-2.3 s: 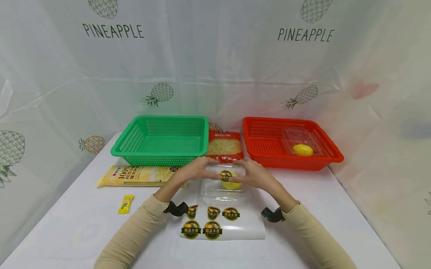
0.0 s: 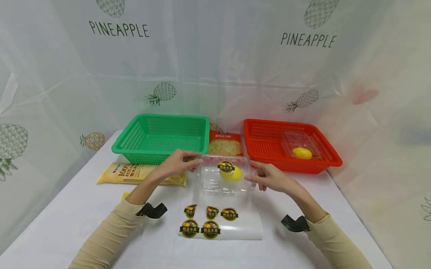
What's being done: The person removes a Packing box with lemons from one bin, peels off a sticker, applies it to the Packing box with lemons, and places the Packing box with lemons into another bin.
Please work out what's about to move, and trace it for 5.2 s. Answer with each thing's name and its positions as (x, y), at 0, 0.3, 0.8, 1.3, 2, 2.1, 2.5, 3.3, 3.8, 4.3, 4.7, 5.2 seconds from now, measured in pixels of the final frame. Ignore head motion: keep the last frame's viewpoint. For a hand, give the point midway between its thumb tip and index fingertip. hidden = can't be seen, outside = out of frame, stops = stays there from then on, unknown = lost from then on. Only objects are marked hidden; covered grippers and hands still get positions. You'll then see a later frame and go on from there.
clear plastic box with lemon: (226, 174) (224, 164) (212, 151) (203, 144) (189, 136) (187, 135) (182, 130) (186, 135) (188, 137) (188, 138) stops
left hand: (202, 159) (197, 146) (187, 136) (180, 131) (169, 128) (167, 127) (164, 126) (171, 137) (173, 140) (173, 141) (172, 143) (177, 139)
right hand: (249, 173) (246, 163) (235, 149) (223, 135) (211, 120) (209, 120) (197, 126) (197, 137) (197, 141) (197, 143) (197, 142) (204, 141)

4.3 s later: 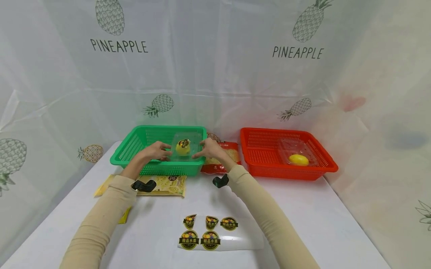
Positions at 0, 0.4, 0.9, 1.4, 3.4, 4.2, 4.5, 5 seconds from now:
clear plastic box with lemon: (297, 153) (297, 153) (297, 153) (297, 153) hidden (275, 153) stops
left hand: (171, 150) (170, 152) (175, 148) (192, 147) (269, 158) stops
right hand: (195, 151) (194, 150) (201, 149) (239, 144) unknown

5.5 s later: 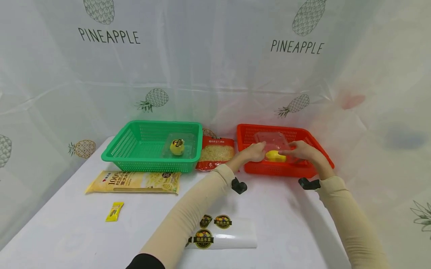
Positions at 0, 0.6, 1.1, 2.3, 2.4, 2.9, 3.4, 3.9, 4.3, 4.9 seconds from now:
clear plastic box with lemon: (273, 146) (278, 144) (274, 142) (252, 146) (252, 146) (246, 150) (241, 162) (235, 177) (230, 183) (228, 189)
left hand: (269, 147) (268, 144) (263, 139) (238, 141) (237, 141) (231, 146) (223, 156) (215, 167) (210, 171) (207, 170)
right hand: (287, 151) (292, 146) (290, 142) (269, 149) (268, 150) (266, 148) (265, 152) (260, 162) (255, 171) (251, 176)

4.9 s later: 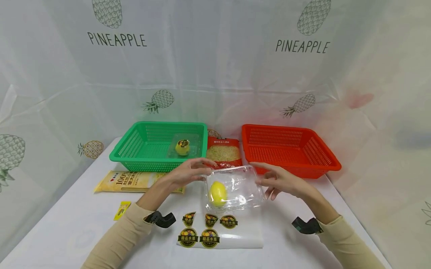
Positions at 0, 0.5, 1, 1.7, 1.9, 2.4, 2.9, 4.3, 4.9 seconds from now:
clear plastic box with lemon: (233, 188) (230, 189) (229, 187) (225, 187) stops
left hand: (212, 170) (208, 171) (207, 171) (207, 173) (206, 174) (206, 175) (207, 175) (208, 228) (207, 229)
right hand: (256, 175) (254, 177) (251, 175) (247, 178) (246, 177) (245, 178) (246, 183) (233, 226) (231, 226)

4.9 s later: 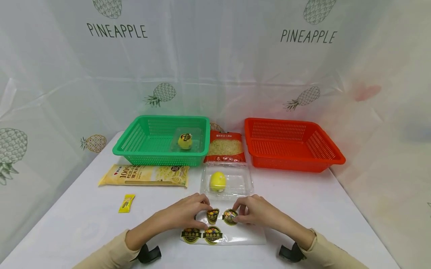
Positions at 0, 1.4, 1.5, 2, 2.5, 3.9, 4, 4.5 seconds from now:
round black and gold sticker: (230, 217) (232, 206) (233, 201) (234, 181) (230, 176) (228, 172) stops
left hand: (210, 223) (212, 224) (213, 223) (218, 208) (226, 175) stops
right hand: (235, 220) (237, 210) (237, 205) (235, 186) (232, 180) (234, 175) stops

